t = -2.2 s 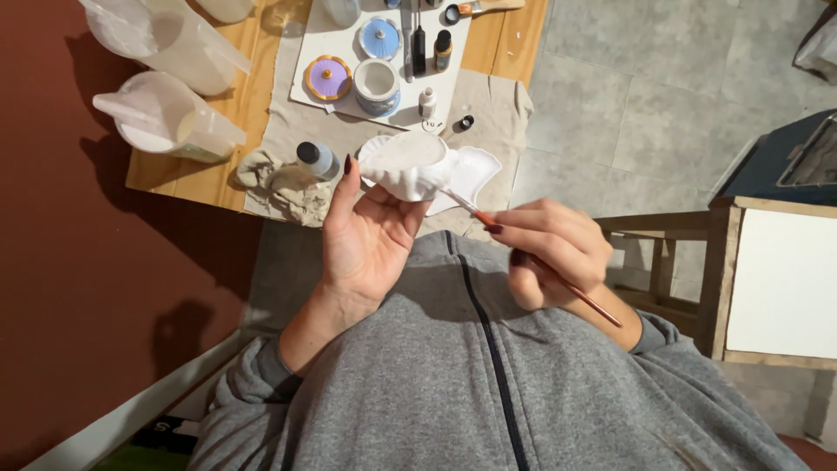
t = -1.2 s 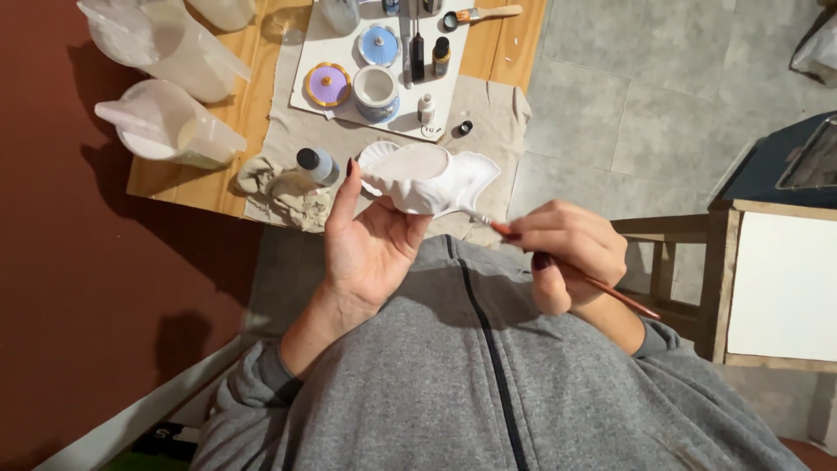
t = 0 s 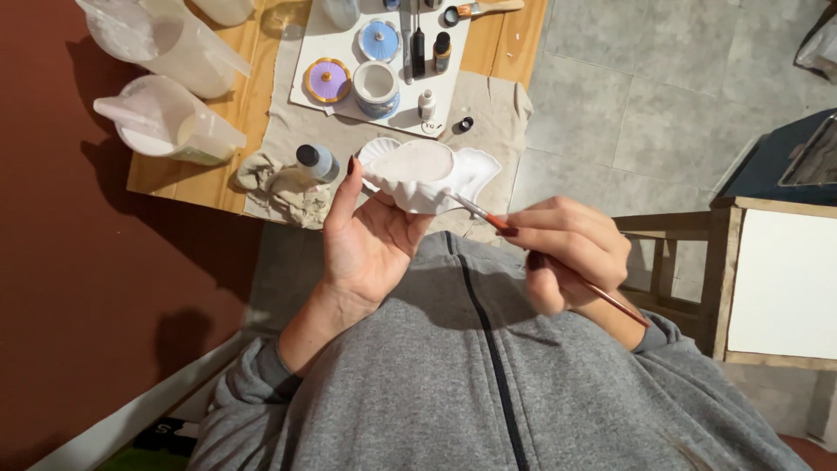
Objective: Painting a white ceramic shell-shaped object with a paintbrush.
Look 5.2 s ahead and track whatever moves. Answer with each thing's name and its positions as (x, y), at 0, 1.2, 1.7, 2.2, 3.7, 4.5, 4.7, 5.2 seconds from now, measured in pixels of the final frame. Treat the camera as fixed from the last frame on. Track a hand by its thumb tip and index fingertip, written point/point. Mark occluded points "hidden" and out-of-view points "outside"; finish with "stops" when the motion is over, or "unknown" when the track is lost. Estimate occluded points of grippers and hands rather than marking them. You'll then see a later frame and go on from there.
white ceramic conch shell: (415, 177) (414, 179) (412, 179) (412, 181) (410, 182) (408, 183) (406, 186) (410, 204)
thin paintbrush with red-brown handle: (544, 258) (554, 273) (553, 252) (578, 230) (560, 248) (566, 251) (596, 259) (575, 266)
left hand: (349, 164)/(404, 153) (348, 167)/(403, 155) (347, 162)/(411, 159) (346, 166)/(404, 166) (339, 170)/(392, 160) (340, 176)/(393, 163) (334, 184)/(381, 161) (339, 207)/(384, 179)
right hand: (538, 255)/(523, 232) (527, 266)/(515, 242) (547, 245)/(528, 228) (584, 234)/(550, 212) (551, 235)/(537, 219) (554, 236)/(531, 230) (568, 253)/(544, 246) (556, 258)/(543, 234)

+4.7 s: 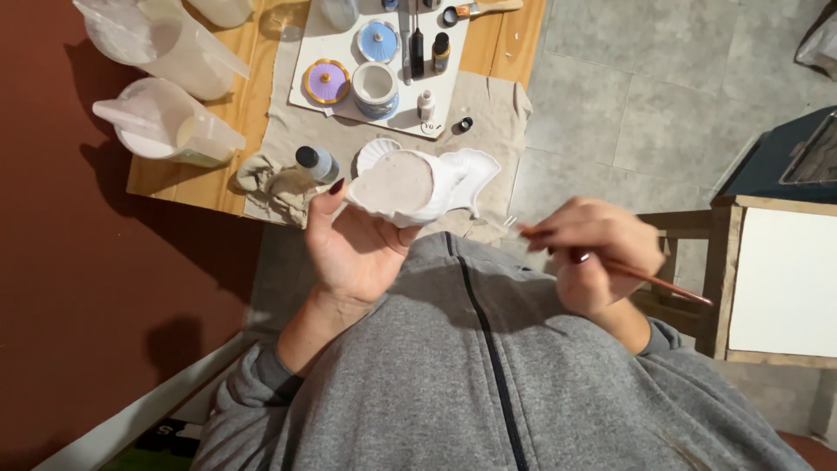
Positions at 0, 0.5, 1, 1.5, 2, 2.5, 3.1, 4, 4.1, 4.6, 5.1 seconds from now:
white ceramic conch shell: (404, 187) (408, 205) (408, 203) (404, 185) (403, 189) (431, 228) (450, 223) (457, 222) (456, 217) stops
thin paintbrush with red-brown handle: (595, 259) (574, 266) (573, 256) (546, 255) (564, 250) (669, 195) (636, 181) (640, 257) (619, 246) (611, 303) (581, 338)
left hand: (333, 186)/(380, 162) (338, 209)/(382, 180) (336, 204)/(381, 179) (327, 192)/(374, 164) (328, 195)/(377, 164) (416, 310)/(419, 246) (449, 287)/(423, 255) (443, 278)/(436, 244) (447, 271)/(435, 244) (447, 277)/(418, 245) (448, 275)/(419, 239)
right hand: (567, 254)/(543, 247) (555, 258)/(542, 234) (567, 247)/(548, 228) (544, 260)/(537, 225) (559, 242)/(540, 227) (686, 200)/(658, 187) (646, 181)/(635, 178) (613, 252)/(583, 238) (611, 244)/(589, 231) (590, 290)/(575, 270) (545, 309)/(532, 293)

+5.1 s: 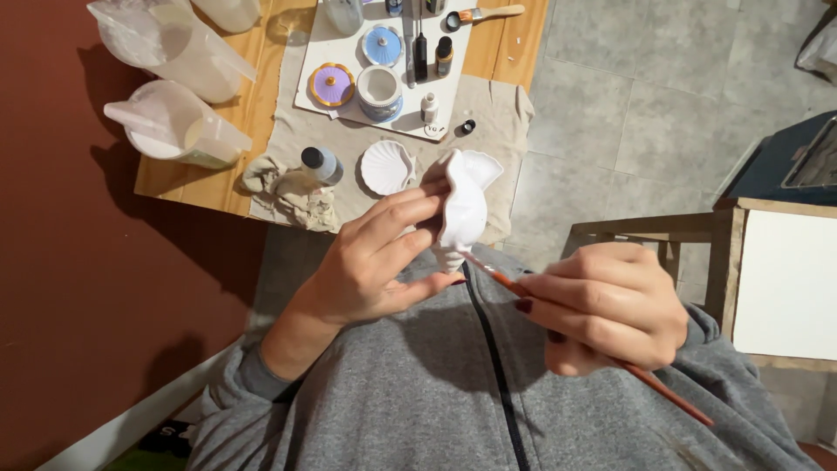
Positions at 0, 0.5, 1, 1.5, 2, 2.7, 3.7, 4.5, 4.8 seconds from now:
white ceramic conch shell: (459, 211) (455, 213) (456, 213) (453, 213) (457, 219) (444, 182) (466, 169) (457, 168) (445, 165)
thin paintbrush with red-brown handle: (586, 335) (588, 331) (600, 331) (611, 313) (635, 241) (674, 205) (535, 179) (556, 125) (534, 122)
left hand: (453, 274)/(425, 239) (452, 279)/(425, 239) (452, 278)/(426, 237) (449, 279)/(422, 236) (451, 286)/(428, 240) (376, 173)/(435, 165) (459, 191)/(470, 175) (455, 187)/(458, 184) (444, 183)/(446, 180)
right hand: (550, 306)/(537, 291) (561, 347)/(540, 297) (568, 308)/(553, 291) (577, 331)/(564, 282) (624, 210)/(594, 210) (681, 204)/(673, 187) (524, 187)/(507, 163) (548, 128)/(545, 119) (528, 125)/(523, 118)

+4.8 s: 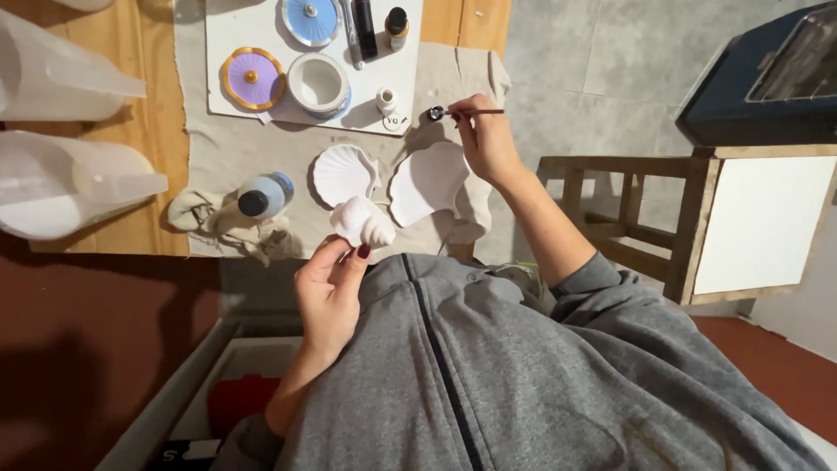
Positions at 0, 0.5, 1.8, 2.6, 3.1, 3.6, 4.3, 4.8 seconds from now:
white ceramic conch shell: (362, 222) (366, 224) (388, 234) (382, 238) (384, 242) (377, 242) (389, 281) (385, 291)
thin paintbrush with red-brown handle: (468, 113) (452, 124) (489, 111) (481, 118) (444, 118) (543, 89) (544, 354) (539, 360)
left hand: (365, 249)/(367, 239) (369, 250)/(372, 238) (393, 267)/(391, 230) (400, 262)/(388, 247) (403, 269)/(384, 250) (401, 278)/(365, 259) (437, 318)/(394, 299) (434, 327)/(392, 312)
right hand: (462, 116)/(454, 109) (447, 129)/(440, 123) (476, 115)/(471, 108) (469, 125)/(458, 120) (437, 126)/(430, 121) (514, 94)/(515, 84) (516, 335)/(517, 325) (515, 349)/(513, 335)

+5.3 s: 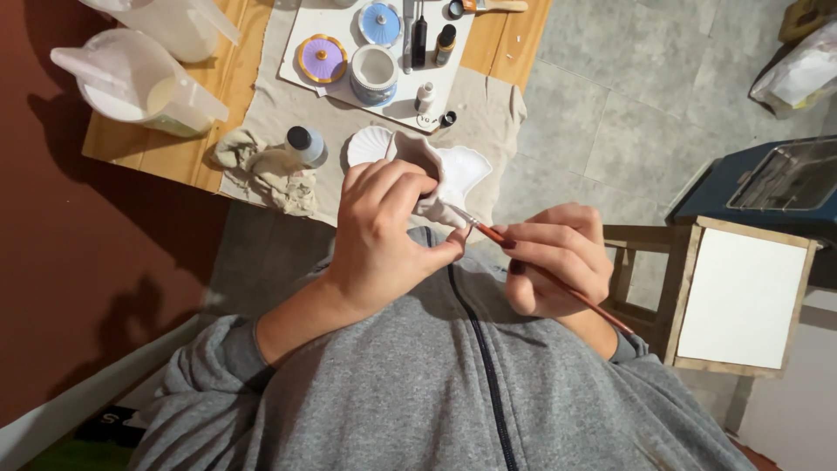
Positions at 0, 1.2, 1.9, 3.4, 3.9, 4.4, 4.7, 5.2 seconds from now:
white ceramic conch shell: (426, 178) (424, 170) (424, 161) (434, 155) (438, 162) (440, 167) (438, 169) (432, 164)
thin paintbrush with red-brown handle: (539, 268) (541, 272) (541, 270) (571, 256) (576, 266) (580, 273) (578, 273) (594, 255)
left hand: (458, 229)/(434, 191) (456, 223)/(434, 184) (451, 217)/(435, 180) (454, 209)/(439, 188) (456, 221)/(429, 192) (455, 225)/(427, 196) (458, 224)/(428, 194) (458, 219)/(430, 198)
right hand: (516, 255)/(518, 237) (508, 255)/(511, 240) (506, 251)/(514, 233) (539, 244)/(541, 230) (548, 256)/(549, 239) (556, 260)/(552, 245) (548, 267)/(544, 250) (569, 250)/(559, 245)

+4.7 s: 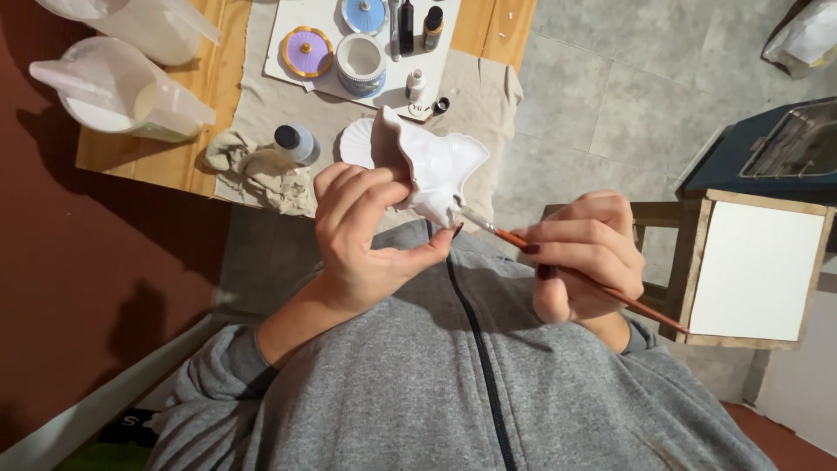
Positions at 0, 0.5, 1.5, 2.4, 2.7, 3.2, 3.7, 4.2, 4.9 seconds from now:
thin paintbrush with red-brown handle: (569, 268) (587, 248) (560, 272) (552, 286) (547, 286) (540, 279) (548, 294) (542, 300) (552, 294)
left hand: (443, 222)/(407, 194) (444, 217)/(409, 198) (447, 217)/(414, 196) (451, 214)/(417, 193) (457, 221)/(413, 198) (458, 223)/(415, 198) (457, 224)/(414, 199) (460, 228)/(414, 197) (455, 221)/(418, 200)
right hand: (538, 263)/(533, 246) (560, 243)/(550, 239) (536, 253)/(529, 245) (513, 266)/(519, 244) (503, 277)/(513, 246) (498, 298)/(510, 253) (494, 302)/(507, 260) (490, 310)/(503, 263) (509, 306)/(516, 260)

